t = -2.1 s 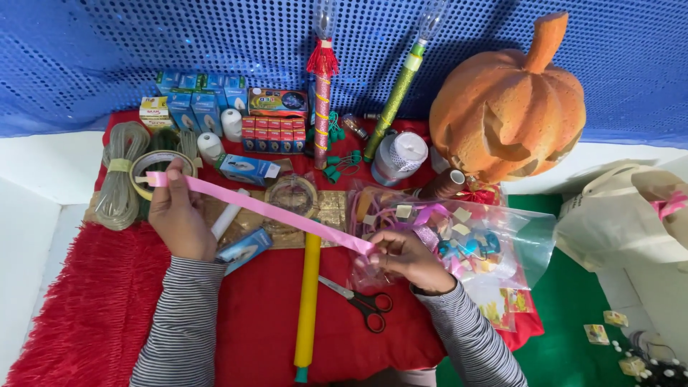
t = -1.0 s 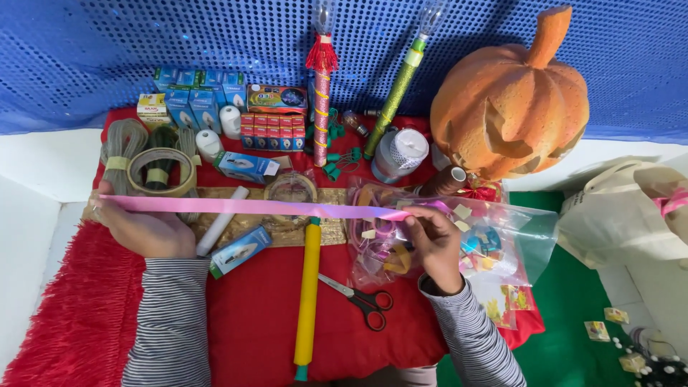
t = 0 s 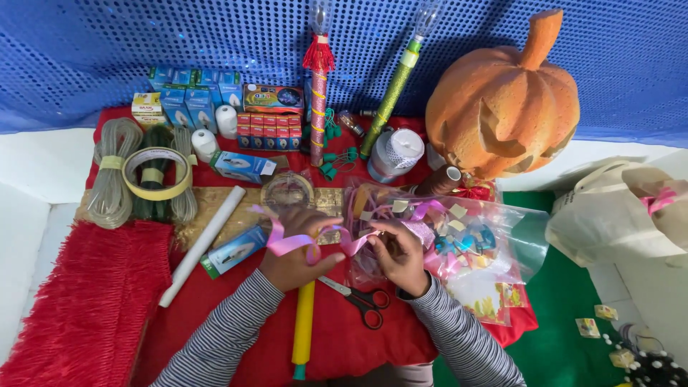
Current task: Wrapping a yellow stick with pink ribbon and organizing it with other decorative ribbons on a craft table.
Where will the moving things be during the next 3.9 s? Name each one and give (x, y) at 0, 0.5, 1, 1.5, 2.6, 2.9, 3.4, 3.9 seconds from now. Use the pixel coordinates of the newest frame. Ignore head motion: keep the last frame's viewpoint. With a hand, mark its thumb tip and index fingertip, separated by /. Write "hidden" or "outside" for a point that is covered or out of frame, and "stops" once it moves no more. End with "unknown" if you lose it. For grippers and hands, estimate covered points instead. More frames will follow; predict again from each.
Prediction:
pink satin ribbon: (314, 241) (335, 246) (327, 215) (466, 188) (361, 258) (331, 299) (329, 310) (355, 274)
yellow stick with green ends: (305, 299) (305, 299) (305, 299) (305, 299) (295, 265) (298, 269) (311, 280) (326, 293)
left hand: (343, 256)/(341, 218) (340, 253)/(328, 241) (307, 219)/(303, 215) (325, 241)/(305, 234) (297, 220)/(305, 210) (305, 224)/(310, 210) (326, 243)/(329, 223) (350, 266)/(347, 234)
right hand: (371, 238)/(371, 223) (380, 230)/(387, 212) (434, 218)/(449, 209) (470, 215)/(497, 219) (339, 305)/(340, 293) (329, 373)/(294, 352) (357, 295)/(350, 276) (370, 248)/(373, 237)

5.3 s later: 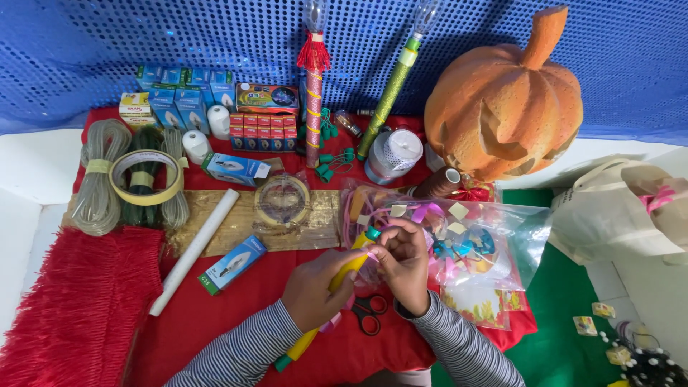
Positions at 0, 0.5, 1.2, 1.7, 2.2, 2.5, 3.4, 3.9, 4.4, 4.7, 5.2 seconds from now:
pink satin ribbon: (367, 261) (369, 256) (366, 252) (367, 249) (364, 248) (363, 247) (362, 247) (357, 247) (360, 248) (359, 248) (357, 241)
left hand: (355, 274)/(364, 248) (354, 273)/(363, 240) (352, 269)/(356, 234) (351, 267)/(355, 233) (350, 267)/(356, 233) (347, 265)/(353, 231) (356, 267)/(357, 235) (347, 261)/(351, 236) (347, 264)/(355, 244) (351, 268)/(356, 246) (338, 247)/(341, 228)

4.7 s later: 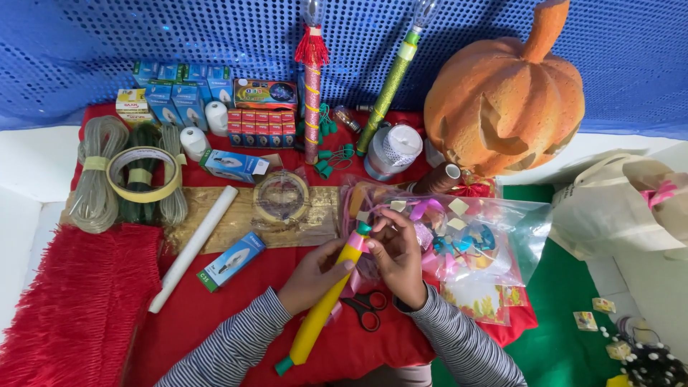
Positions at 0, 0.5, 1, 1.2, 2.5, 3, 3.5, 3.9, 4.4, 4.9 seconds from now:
pink satin ribbon: (358, 245) (355, 238) (355, 238) (353, 236) (349, 241) (350, 237) (349, 246) (369, 243) (384, 250) (378, 254)
yellow stick with green ends: (325, 297) (321, 287) (321, 288) (319, 287) (318, 283) (319, 283) (317, 286) (318, 293) (320, 300) (318, 304)
left hand: (350, 265)/(355, 243) (336, 245)/(340, 226) (346, 256)/(341, 231) (339, 247)/(339, 227) (342, 248)/(329, 217) (336, 243)/(328, 223) (341, 245)/(331, 225) (350, 257)/(347, 235) (360, 276)/(356, 252) (360, 276)/(359, 260)
right hand: (371, 239)/(386, 207) (368, 237)/(381, 206) (367, 238)/(380, 205) (366, 240)/(378, 207) (357, 248)/(366, 215) (358, 245)/(369, 213) (357, 254)/(368, 220) (369, 256)/(363, 227) (378, 240)/(370, 240) (368, 247)/(365, 245)

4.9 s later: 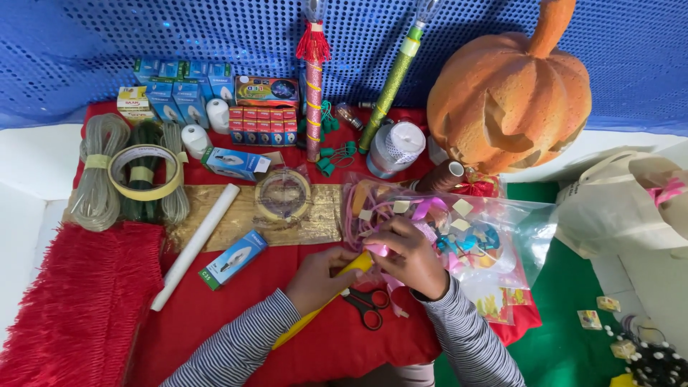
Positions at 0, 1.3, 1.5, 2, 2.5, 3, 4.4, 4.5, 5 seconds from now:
pink satin ribbon: (381, 253) (353, 235) (351, 235) (352, 238) (351, 238) (352, 238) (368, 227) (369, 226) (366, 233)
yellow stick with green ends: (320, 302) (319, 280) (318, 285) (317, 283) stops
left hand: (362, 275)/(361, 259) (327, 239)/(327, 218) (327, 241)/(333, 222) (345, 250)/(334, 223) (344, 251)/(332, 232) (346, 251)/(338, 226) (342, 242)/(342, 225) (342, 243)/(344, 226) (343, 245)/(342, 218)
right hand: (371, 246)/(367, 243) (361, 243)/(360, 248) (344, 247)/(339, 254) (359, 248)/(358, 256) (353, 250)/(348, 252) (356, 249)/(351, 252) (384, 230)/(380, 242) (384, 231)/(379, 243) (378, 240)/(373, 253)

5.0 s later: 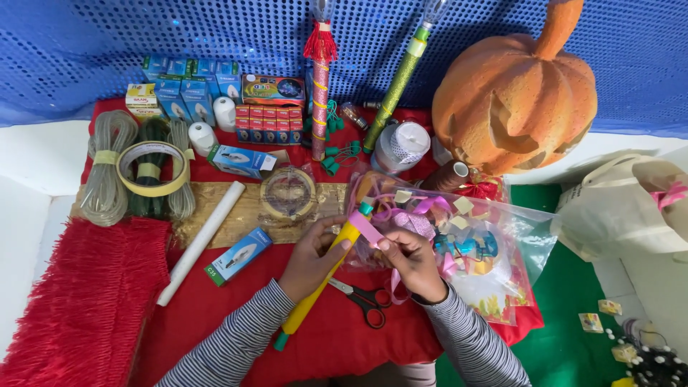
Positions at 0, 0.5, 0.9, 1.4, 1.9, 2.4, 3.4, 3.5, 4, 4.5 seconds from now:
yellow stick with green ends: (324, 276) (323, 276) (324, 282) (325, 291) (336, 291) (327, 274) (334, 288) stops
left hand: (347, 242)/(346, 216) (346, 241)/(348, 216) (345, 242)/(345, 218) (356, 259)/(358, 246) (351, 249)/(364, 250) (347, 243)/(346, 216) (345, 246)/(357, 234) (346, 245)/(357, 234) (361, 255)/(363, 234) (356, 250)/(351, 221)
right hand: (382, 238)/(376, 251) (384, 235)/(379, 246) (383, 234)/(378, 243) (375, 237)/(370, 248) (375, 235)/(373, 247) (379, 224)/(371, 239) (371, 232)/(367, 246) (369, 232)/(364, 243) (373, 231)/(367, 235) (373, 231)/(371, 240)

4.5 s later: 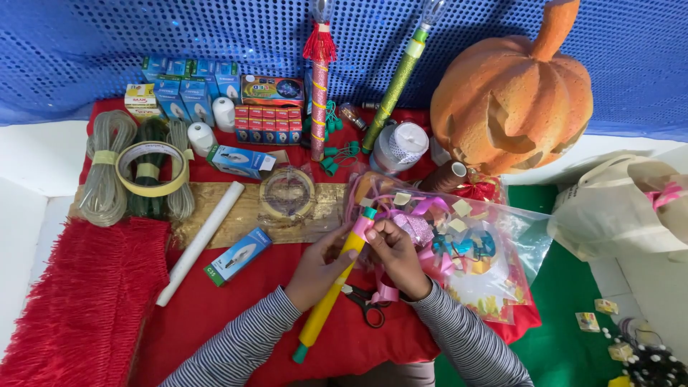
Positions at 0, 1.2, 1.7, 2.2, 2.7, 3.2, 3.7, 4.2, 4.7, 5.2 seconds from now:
left hand: (354, 250)/(350, 221) (348, 243)/(350, 231) (342, 238)/(345, 218) (339, 243)/(344, 223) (333, 240)/(340, 224) (336, 243)/(342, 222) (337, 244)/(341, 220) (332, 241)/(336, 219) (333, 240)/(339, 222) (335, 243)/(344, 226)
right hand: (371, 231)/(369, 240) (374, 230)/(369, 241) (375, 230)/(369, 241) (368, 233)/(363, 244) (364, 237)/(357, 230) (374, 235)/(367, 236) (374, 236)/(368, 236) (376, 233)/(370, 236) (374, 233)/(372, 244) (377, 230)/(370, 237)

